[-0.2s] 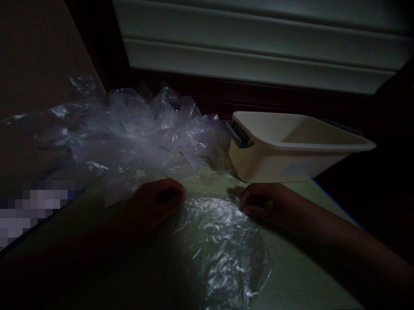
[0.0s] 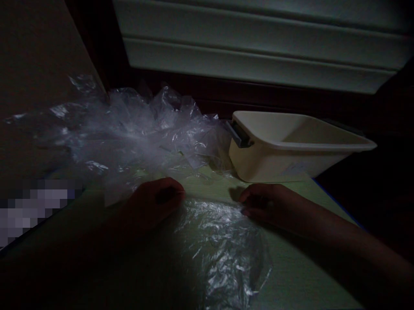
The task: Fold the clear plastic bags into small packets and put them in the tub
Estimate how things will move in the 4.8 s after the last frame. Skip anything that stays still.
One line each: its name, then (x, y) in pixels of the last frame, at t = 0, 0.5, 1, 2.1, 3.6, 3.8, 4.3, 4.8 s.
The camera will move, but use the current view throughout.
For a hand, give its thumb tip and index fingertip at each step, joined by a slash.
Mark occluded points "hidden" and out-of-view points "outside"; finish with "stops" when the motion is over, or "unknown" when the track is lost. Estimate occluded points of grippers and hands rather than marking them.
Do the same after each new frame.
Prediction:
left hand: (183, 196)/(181, 199) (181, 196)/(184, 193) (182, 197)/(183, 200) (179, 198)/(181, 205) (194, 236)/(198, 215) (195, 235)/(197, 217) (193, 236)/(198, 217) (191, 233)/(185, 237)
right hand: (244, 212)/(239, 211) (247, 208)/(243, 214) (243, 204)/(239, 210) (244, 218)/(233, 216) (253, 224)/(243, 229) (252, 220)/(248, 224) (238, 223)/(225, 215) (238, 226)/(236, 236)

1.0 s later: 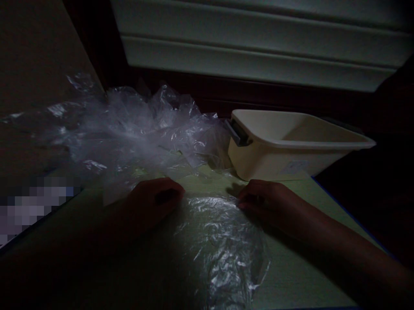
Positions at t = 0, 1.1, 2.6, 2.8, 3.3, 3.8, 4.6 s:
left hand: (181, 195)/(182, 199) (178, 197)/(180, 204) (193, 235)/(197, 214) (193, 234)/(195, 216) (192, 234)/(197, 216) (190, 231)/(184, 236) (191, 239)/(196, 235)
right hand: (242, 203)/(238, 208) (243, 216)/(232, 215) (251, 222)/(241, 227) (251, 218)/(247, 223) (237, 221)/(223, 213) (237, 225)/(235, 235) (237, 245)/(223, 223)

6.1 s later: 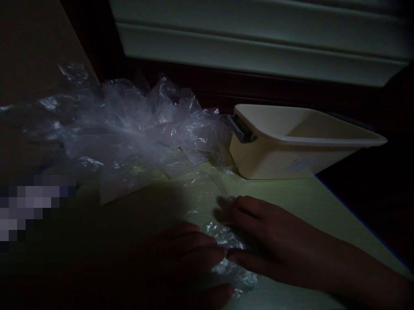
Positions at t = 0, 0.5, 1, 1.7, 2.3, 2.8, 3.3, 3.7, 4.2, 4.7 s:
clear plastic bag: (219, 241) (220, 243) (222, 244) (220, 243) (219, 246) (220, 240) (219, 243) (218, 247) stops
left hand: outside/(232, 294) (212, 298)/(224, 287) outside/(220, 290) (188, 245)/(203, 221) (182, 207)/(186, 198) (179, 193)/(173, 176) (177, 194)/(179, 187) (177, 193)/(178, 198) (171, 198)/(180, 204) (178, 199)/(179, 200)
right hand: (230, 254)/(218, 228) (249, 281)/(253, 264) (241, 258)/(242, 266) (240, 227)/(247, 238) (234, 194)/(237, 200) (238, 190)/(245, 192) (236, 195)/(242, 193) (241, 197)/(244, 199) (249, 201)/(234, 207) (240, 208)/(235, 209)

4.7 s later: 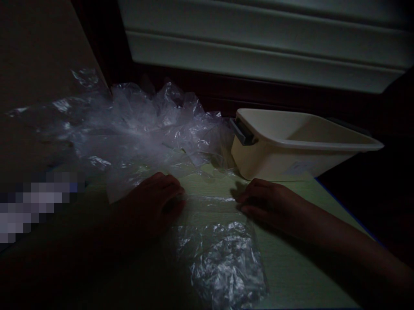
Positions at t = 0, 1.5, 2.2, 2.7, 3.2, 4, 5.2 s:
clear plastic bag: (219, 248) (220, 249) (218, 235) (215, 229) (216, 230) (222, 235) (216, 236)
left hand: (182, 198)/(182, 199) (184, 199)/(183, 200) (188, 197)/(185, 199) (185, 196)/(184, 202) (185, 198)/(184, 201) (179, 205)/(192, 209) (177, 214)/(201, 213)
right hand: (242, 208)/(236, 209) (234, 204)/(240, 207) (239, 190)/(245, 197) (239, 203)/(240, 200) (241, 201)/(243, 203) (246, 204)/(242, 207) (230, 303)/(208, 222)

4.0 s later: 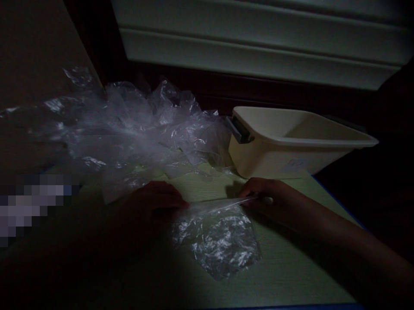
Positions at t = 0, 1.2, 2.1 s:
clear plastic bag: (219, 234) (213, 235) (208, 223)
left hand: (176, 205)/(189, 208) (173, 214)/(198, 213) (169, 269)/(186, 220)
right hand: (242, 202)/(239, 206) (226, 302)/(205, 222) (191, 304)/(184, 213)

